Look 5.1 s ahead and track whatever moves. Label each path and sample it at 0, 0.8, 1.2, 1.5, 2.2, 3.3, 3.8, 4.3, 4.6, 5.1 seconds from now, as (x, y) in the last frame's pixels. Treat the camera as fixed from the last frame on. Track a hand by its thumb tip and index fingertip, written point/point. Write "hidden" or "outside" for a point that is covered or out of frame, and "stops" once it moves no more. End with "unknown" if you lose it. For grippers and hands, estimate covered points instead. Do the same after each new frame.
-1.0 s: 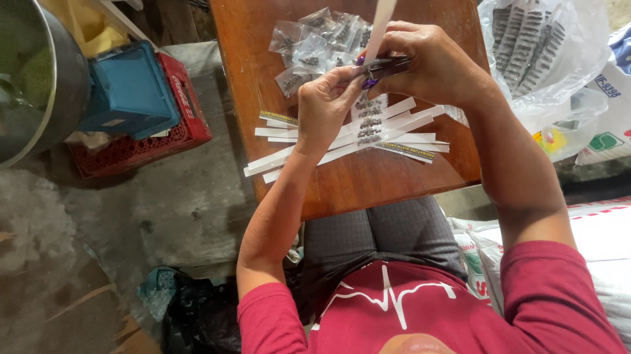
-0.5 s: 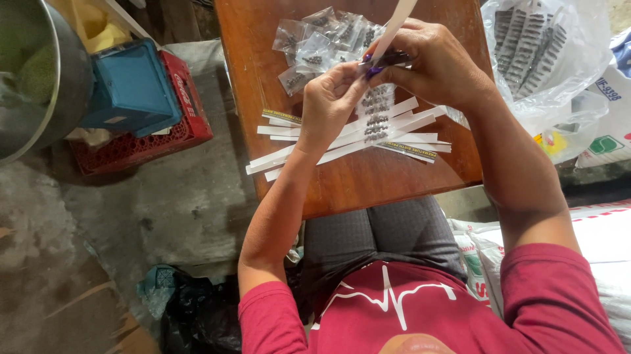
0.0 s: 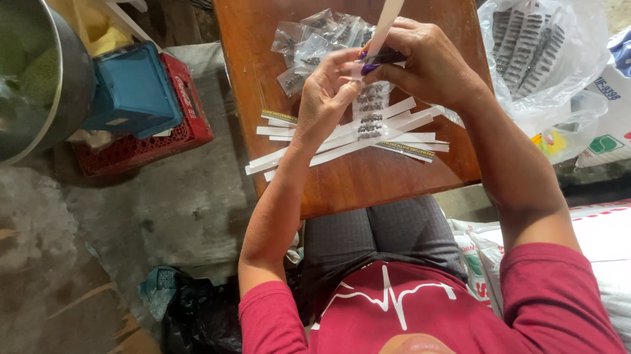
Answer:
purple and black stapler: (382, 60) (386, 48) (376, 59) (416, 5) hidden hidden hidden hidden hidden hidden
paper strip with stapled seed packets: (372, 94) (367, 91) (362, 96) (359, 91) (267, 48) outside (362, 18) hidden hidden hidden
left hand: (362, 82)/(363, 55) (359, 81)/(356, 42) (362, 75)/(351, 44) (356, 73)/(349, 54) (239, 32)/(221, 18) outside (302, 14)/(301, 7) (276, 167)/(250, 136) (289, 176)/(254, 150) (319, 168)/(296, 134)
right hand: (363, 74)/(366, 54) (366, 70)/(368, 55) (364, 77)/(363, 55) (410, 18)/(428, 11) unknown

